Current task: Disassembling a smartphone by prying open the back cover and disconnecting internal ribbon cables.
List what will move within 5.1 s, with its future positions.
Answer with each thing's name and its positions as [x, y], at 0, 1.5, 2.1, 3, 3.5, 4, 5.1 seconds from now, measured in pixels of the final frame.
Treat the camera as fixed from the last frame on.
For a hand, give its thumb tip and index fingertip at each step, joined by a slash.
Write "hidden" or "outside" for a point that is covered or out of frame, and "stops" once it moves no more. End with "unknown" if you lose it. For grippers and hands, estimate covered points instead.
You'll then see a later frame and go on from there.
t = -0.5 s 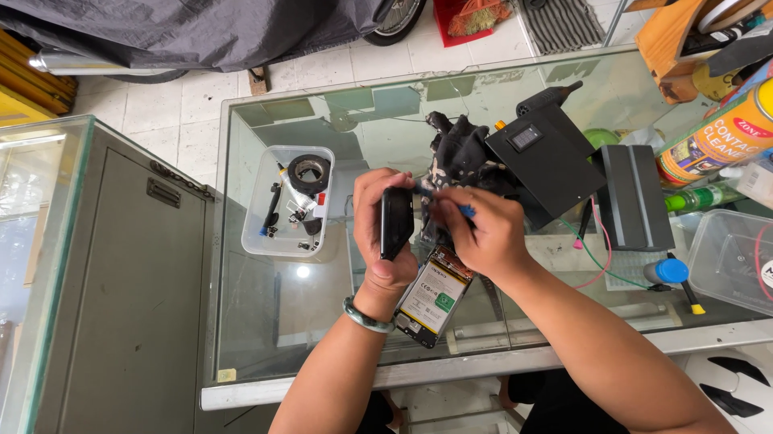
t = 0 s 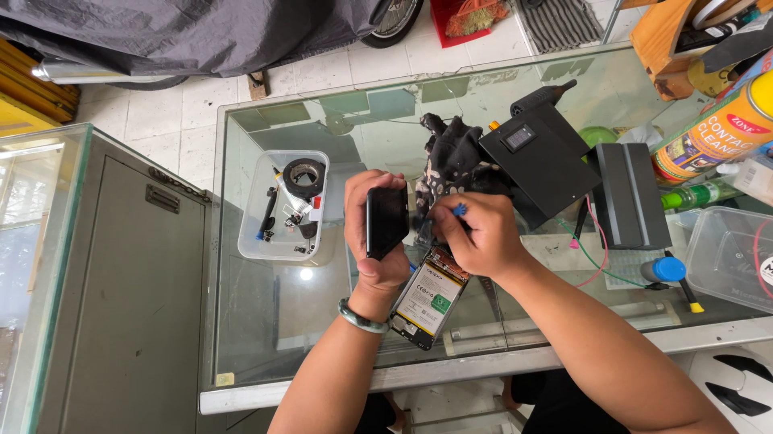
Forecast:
black phone back cover: [386, 221] [377, 218] [366, 207] [364, 200] [412, 209] [388, 199] [406, 204]
small blue cleaning brush: [457, 211] [434, 215] [466, 165] [506, 157] [446, 201] [453, 209] [450, 203]
left hand: [357, 284]/[392, 181] [338, 281]/[379, 177] [302, 242]/[356, 165] [293, 189]/[350, 149] [347, 189]/[412, 160] [321, 192]/[382, 155] [349, 186]/[409, 160]
right hand: [440, 202]/[428, 215] [429, 212]/[417, 214] [467, 173]/[455, 178] [505, 169]/[485, 171] [451, 206]/[434, 192] [442, 205]/[436, 207] [440, 201]/[433, 202]

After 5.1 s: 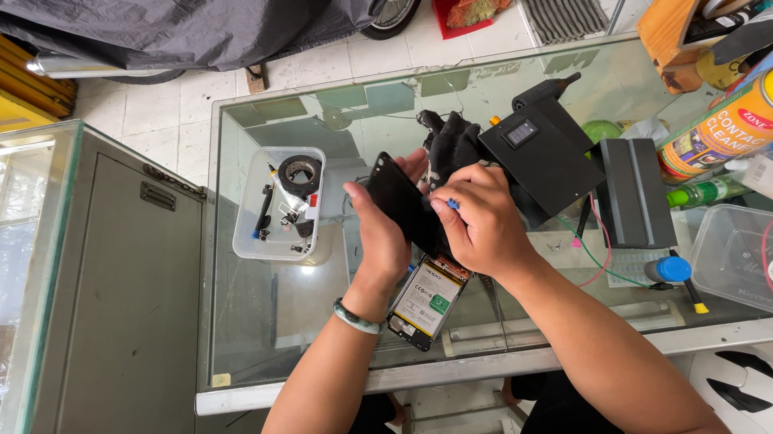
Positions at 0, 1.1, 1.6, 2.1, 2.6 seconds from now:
black phone back cover: [403, 203] [424, 236] [417, 233] [421, 232] [428, 238]
small blue cleaning brush: [448, 203] [442, 203] [432, 201] [465, 201] [429, 217]
left hand: [345, 185]/[406, 158] [366, 171]/[439, 164] [369, 167]/[444, 160] [369, 169]/[444, 159] [386, 171]/[452, 167]
right hand: [438, 200]/[430, 201] [443, 207]/[429, 198] [430, 210]/[418, 203] [464, 203]/[448, 189] [435, 225]/[415, 215]

